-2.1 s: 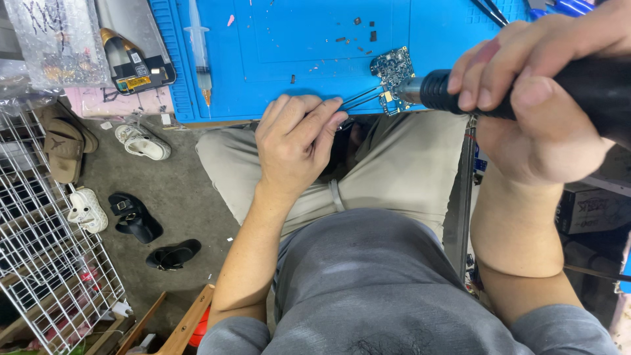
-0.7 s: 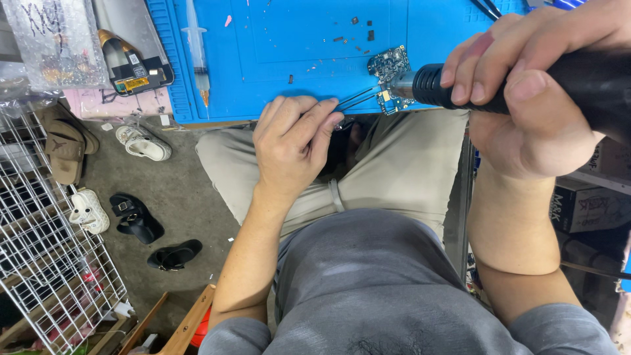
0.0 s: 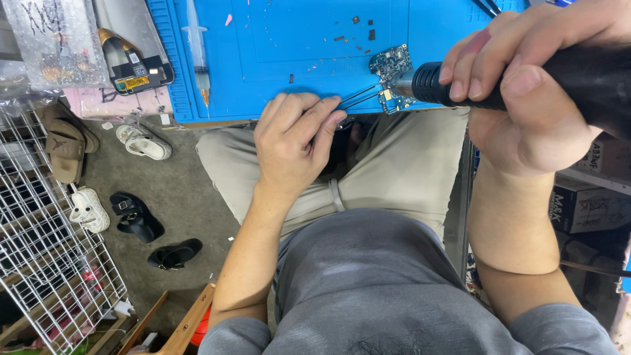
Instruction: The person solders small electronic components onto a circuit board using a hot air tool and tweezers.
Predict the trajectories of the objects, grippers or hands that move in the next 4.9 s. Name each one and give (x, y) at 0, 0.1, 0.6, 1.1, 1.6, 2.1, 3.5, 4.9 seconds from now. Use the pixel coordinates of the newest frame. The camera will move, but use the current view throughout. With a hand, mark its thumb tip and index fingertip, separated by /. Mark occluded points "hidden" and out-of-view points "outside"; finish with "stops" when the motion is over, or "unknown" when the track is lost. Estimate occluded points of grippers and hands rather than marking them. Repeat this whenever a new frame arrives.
right hand: (518, 74)/(517, 84) (517, 71)/(516, 82) (517, 70)/(514, 81) (524, 73)/(518, 82) (528, 72)/(521, 81) (529, 70)/(524, 81) (519, 71)/(514, 80) (534, 78)/(527, 90)

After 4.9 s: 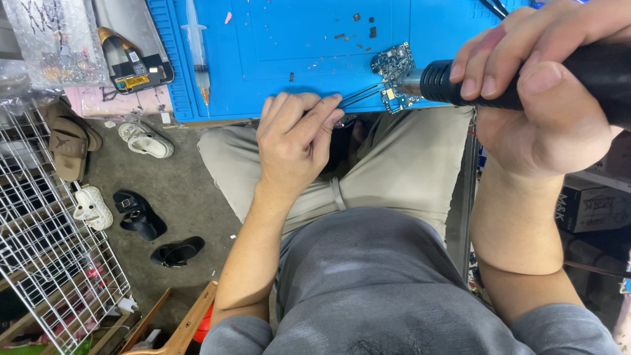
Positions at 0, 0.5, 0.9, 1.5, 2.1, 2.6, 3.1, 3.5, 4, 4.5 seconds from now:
right hand: (535, 75)/(528, 87) (536, 76)/(534, 81) (539, 76)/(537, 77) (536, 76)/(528, 86) (535, 78)/(530, 86) (532, 81)/(530, 88) (529, 79)/(522, 89) (530, 80)/(528, 87) stops

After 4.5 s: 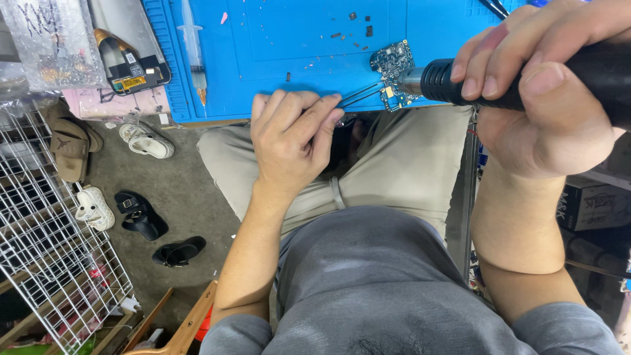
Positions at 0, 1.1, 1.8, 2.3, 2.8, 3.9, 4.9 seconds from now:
black hot air gun: (552, 84) (565, 92) (555, 99) (551, 99) (566, 102) (574, 103) (579, 105)
black tweezers: (346, 100) (312, 99) (300, 94) (324, 104) (364, 96) (336, 56) (347, 117)
small circuit board: (395, 73) (395, 73) (395, 73) (395, 73) (414, 61) (412, 60) (399, 72)
left hand: (341, 110)/(337, 99) (307, 111)/(301, 98) (299, 106)/(292, 93) (318, 116)/(314, 102) (360, 109)/(357, 91) (338, 56)/(334, 51) (331, 118)/(342, 109)
right hand: (545, 73)/(531, 82) outside/(595, 110) outside/(603, 105) outside/(601, 109) outside/(616, 112) outside/(627, 111) outside/(623, 117)

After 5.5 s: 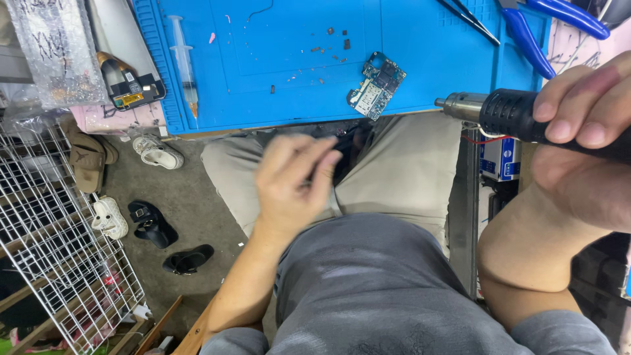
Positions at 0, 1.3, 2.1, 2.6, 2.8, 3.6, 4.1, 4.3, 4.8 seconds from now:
black hot air gun: (562, 120) (554, 129) (530, 110) (533, 109) (524, 119) (534, 111) (525, 115) (531, 108) (528, 128)
black tweezers: (340, 141) (351, 82) (325, 117) (325, 120) (311, 123) (192, 105) (184, 100) (183, 108) (183, 108)
small circuit board: (377, 86) (399, 83) (379, 90) stops
clear flux syringe: (184, 67) (184, 67) (184, 67) (184, 67) (184, 67) (184, 67) (184, 67) (163, 64) (139, 43)
left hand: (336, 154)/(329, 141) (347, 90)/(351, 76) (332, 126)/(326, 112) (332, 126)/(326, 112) (319, 127)/(311, 113) (217, 106)/(202, 96) (205, 105)/(192, 95) (198, 97)/(185, 91) (160, 70)/(112, 22)
right hand: outside/(607, 136) (627, 146)/(602, 134) (537, 107)/(535, 105) (530, 103)/(528, 107) (512, 116)/(518, 115) (533, 99)/(531, 104) (521, 115)/(522, 113) (527, 103)/(525, 109) (499, 115)/(515, 105)

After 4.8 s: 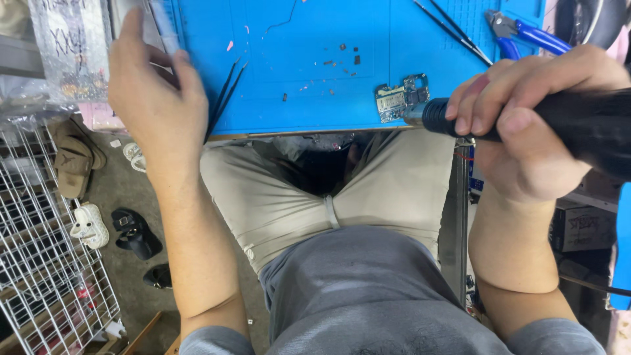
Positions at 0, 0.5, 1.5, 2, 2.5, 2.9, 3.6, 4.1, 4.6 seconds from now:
black hot air gun: (537, 123) (530, 161) (534, 161) (597, 125) (604, 110) (603, 106) (599, 106) (595, 105) (591, 98)
clear flux syringe: (166, 35) (181, 140) (269, 205) (349, 126) (360, 108) (364, 104) stops
left hand: (180, 63)/(142, 13) (189, 145)/(172, 132) (261, 233)/(288, 199) (318, 110)/(350, 131) (342, 88)/(364, 120) (350, 84)/(368, 115) (361, 81)/(371, 113) (363, 82)/(370, 114) (358, 83)/(364, 115)
right hand: (513, 112)/(525, 104) (465, 153)/(474, 152) (468, 150)/(477, 153) (521, 111)/(526, 112) (530, 93)/(535, 94) (532, 92)/(535, 92) (533, 89)/(533, 91) (527, 91)/(530, 90) (513, 79)/(523, 86)

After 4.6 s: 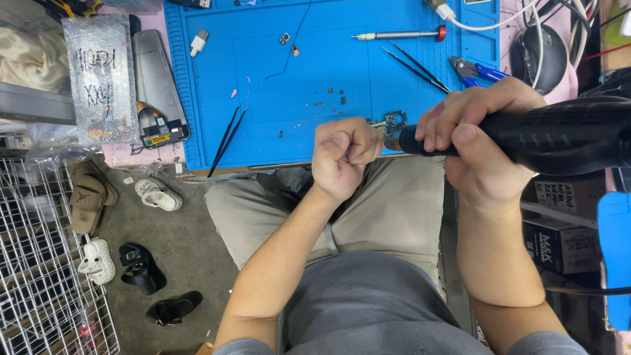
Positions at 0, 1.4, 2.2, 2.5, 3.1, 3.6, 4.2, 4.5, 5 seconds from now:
black hot air gun: (521, 138) (506, 139) (499, 141) (499, 137) (498, 138) (496, 139) stops
black tweezers: (226, 141) (226, 141) (327, 155) (329, 152) (332, 151) stops
clear flux syringe: (350, 149) (210, 104) stops
left hand: (342, 132)/(350, 157) (219, 118)/(210, 107) (337, 165)/(334, 153) (338, 161)/(334, 150) stops

